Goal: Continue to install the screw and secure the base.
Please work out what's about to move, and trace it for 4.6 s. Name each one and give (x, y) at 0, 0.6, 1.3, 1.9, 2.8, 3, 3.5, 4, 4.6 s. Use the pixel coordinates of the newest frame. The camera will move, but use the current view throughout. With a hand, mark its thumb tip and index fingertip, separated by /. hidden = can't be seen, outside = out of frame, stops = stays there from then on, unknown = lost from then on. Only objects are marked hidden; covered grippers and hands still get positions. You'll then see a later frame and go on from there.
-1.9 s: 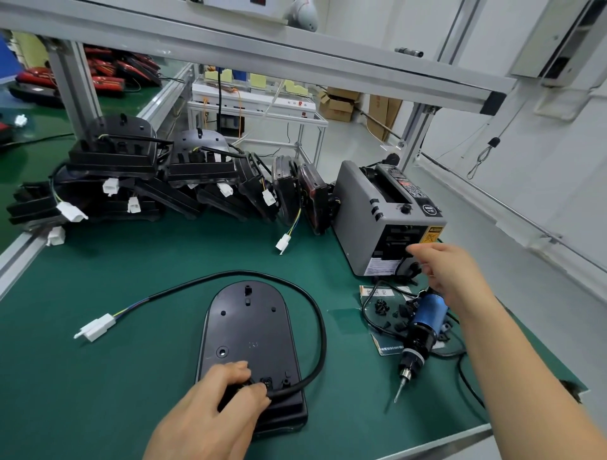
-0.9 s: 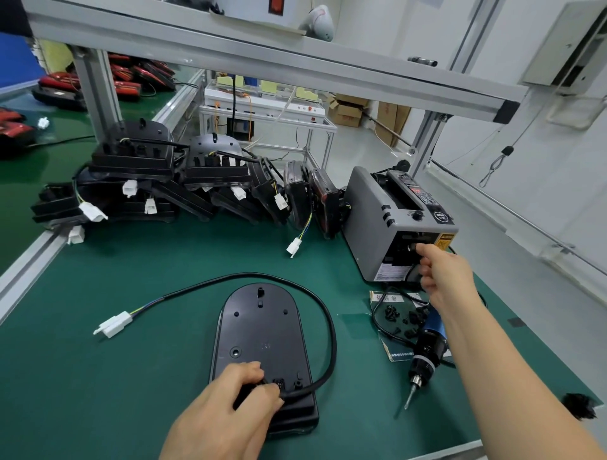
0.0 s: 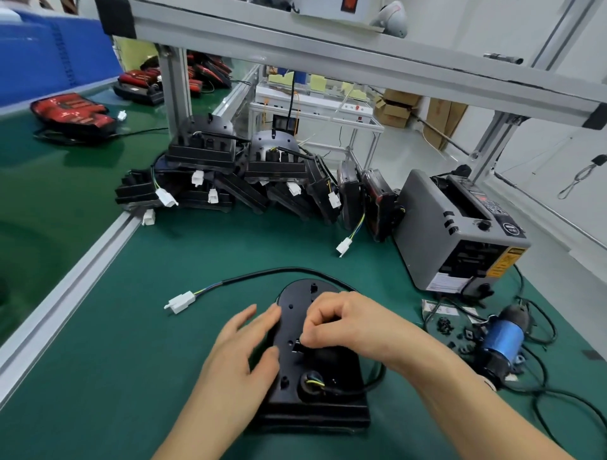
black plastic base with cable and white connector: (313, 359) (313, 359) (313, 359) (313, 359) (313, 359) (313, 359) (313, 359) (313, 347) (322, 317)
small piece of tape: (297, 345) (280, 341) hidden hidden hidden hidden (286, 315) stops
right hand: (296, 339)/(308, 342) (288, 336)/(295, 340) (289, 331)/(298, 339) (290, 332)/(297, 338) (304, 327)/(299, 325) (318, 323)/(295, 322) (359, 354)/(351, 340) (349, 335)/(354, 365) (344, 325)/(348, 301)

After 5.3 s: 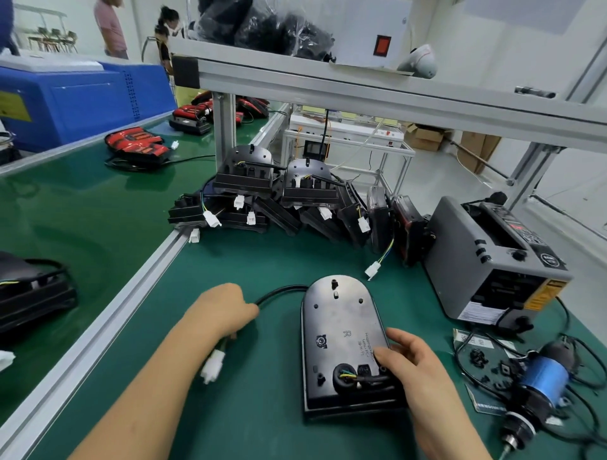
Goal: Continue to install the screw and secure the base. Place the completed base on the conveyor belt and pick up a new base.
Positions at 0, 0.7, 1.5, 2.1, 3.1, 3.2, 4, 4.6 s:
black plastic base with cable and white connector: (347, 346) (344, 327) (112, 223) (11, 233) (21, 242) (16, 240) outside (33, 242)
left hand: (246, 308)/(236, 318) (315, 355)/(301, 313) (93, 261)/(70, 249) (40, 240)/(0, 256) (77, 258)/(96, 231) (68, 255)/(89, 227) (59, 244)/(57, 235) (264, 219)/(260, 182)
right hand: (369, 352)/(378, 331) (369, 338)/(378, 320) (344, 349)/(334, 328) (346, 356)/(339, 335) (349, 357)/(342, 336) (348, 357)/(341, 334) (343, 358)/(340, 331) (358, 358)/(346, 330)

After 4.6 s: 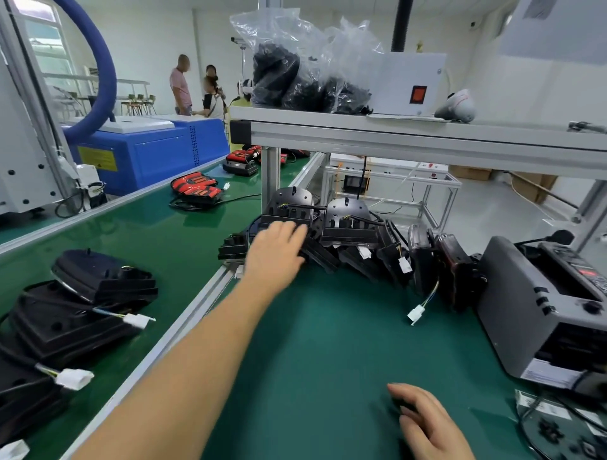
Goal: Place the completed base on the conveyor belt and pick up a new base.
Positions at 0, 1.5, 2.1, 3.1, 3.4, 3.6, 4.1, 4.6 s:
black plastic base with cable and white connector: (350, 223) (354, 304) (362, 341) (414, 383) (419, 408) (419, 418) (421, 430) (416, 434)
black plastic base with cable and white connector: (288, 207) (288, 207) (288, 207) (295, 215) (293, 218) (292, 219) (295, 228) (295, 228)
left hand: (304, 259)/(301, 224) (340, 346)/(357, 297) (362, 329)/(365, 301) (286, 245)/(291, 216) (294, 251)/(295, 219) (296, 251)/(302, 211) (323, 253)/(332, 226) (375, 379)/(361, 346)
right hand: (402, 415)/(387, 382) (410, 442)/(405, 413) (371, 328)/(370, 320) (440, 388)/(432, 361) (442, 426)/(435, 398) (438, 414)/(436, 389) (443, 408)/(441, 379) (439, 409)/(431, 382)

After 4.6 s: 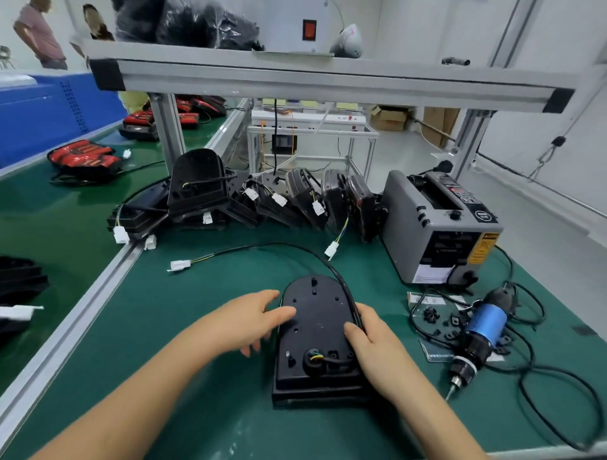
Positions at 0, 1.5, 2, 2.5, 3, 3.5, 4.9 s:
black plastic base with cable and white connector: (319, 340) (307, 348) stops
small black cable clamp: hidden hidden (331, 307) (322, 306) (324, 304) (327, 331) (322, 360)
left hand: (293, 310)/(282, 286) (256, 319)/(271, 310) (329, 317)/(337, 303) (318, 307)/(321, 299) (320, 309)/(315, 316) (322, 325)/(321, 330) (315, 370)/(315, 375)
right hand: (346, 319)/(341, 301) (455, 315)/(459, 321) (330, 301)/(324, 307) (324, 311)/(315, 301) (328, 308)/(331, 299) (327, 337)/(320, 340) (319, 369)/(329, 359)

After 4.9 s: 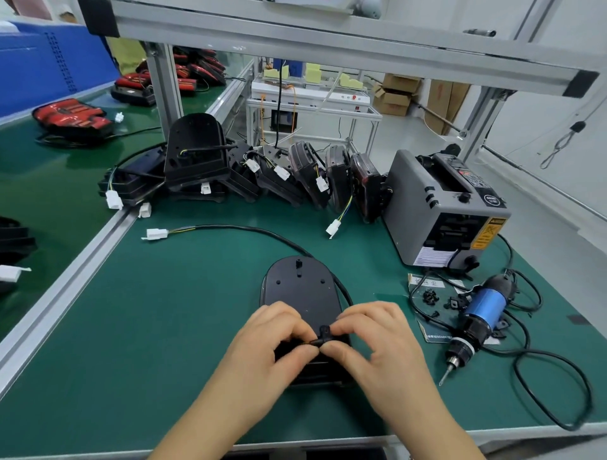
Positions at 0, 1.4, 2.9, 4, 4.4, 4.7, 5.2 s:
small black cable clamp: (323, 335) hidden (322, 338) (323, 343) (318, 343) (318, 346) hidden
small black screw: hidden hidden (327, 329) (323, 336) (322, 339) stops
left hand: (316, 344)/(316, 349) (327, 320)/(320, 333) (325, 319)/(318, 334) (316, 349)/(317, 349) (316, 352)/(315, 344) (315, 354)/(310, 348) (335, 346)/(320, 346)
right hand: (320, 343)/(330, 334) (435, 303)/(428, 299) (324, 329)/(332, 332) (328, 340)/(330, 344) (320, 337)/(326, 338) (312, 338)/(319, 335) (315, 337)/(326, 331)

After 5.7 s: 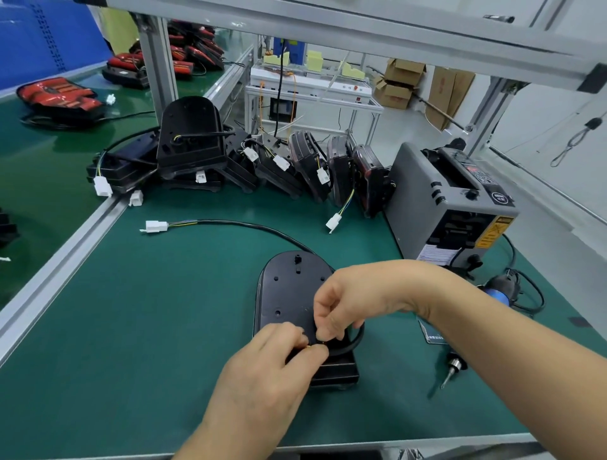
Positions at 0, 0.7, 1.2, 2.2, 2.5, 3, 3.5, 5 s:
blue and black electric screwdriver: (492, 300) (492, 300) (492, 300) (544, 282) (541, 265) (440, 216) (399, 218) (365, 214)
left hand: (305, 357)/(319, 347) (309, 357)/(317, 349) (308, 358)/(318, 347) (318, 352)/(323, 346) stops
right hand: (310, 336)/(319, 333) (320, 319)/(320, 323) (488, 300)/(484, 265) (544, 248)/(527, 257) (546, 234)/(518, 234) (447, 168)/(425, 170) (401, 170)/(389, 177) (344, 178)/(336, 178)

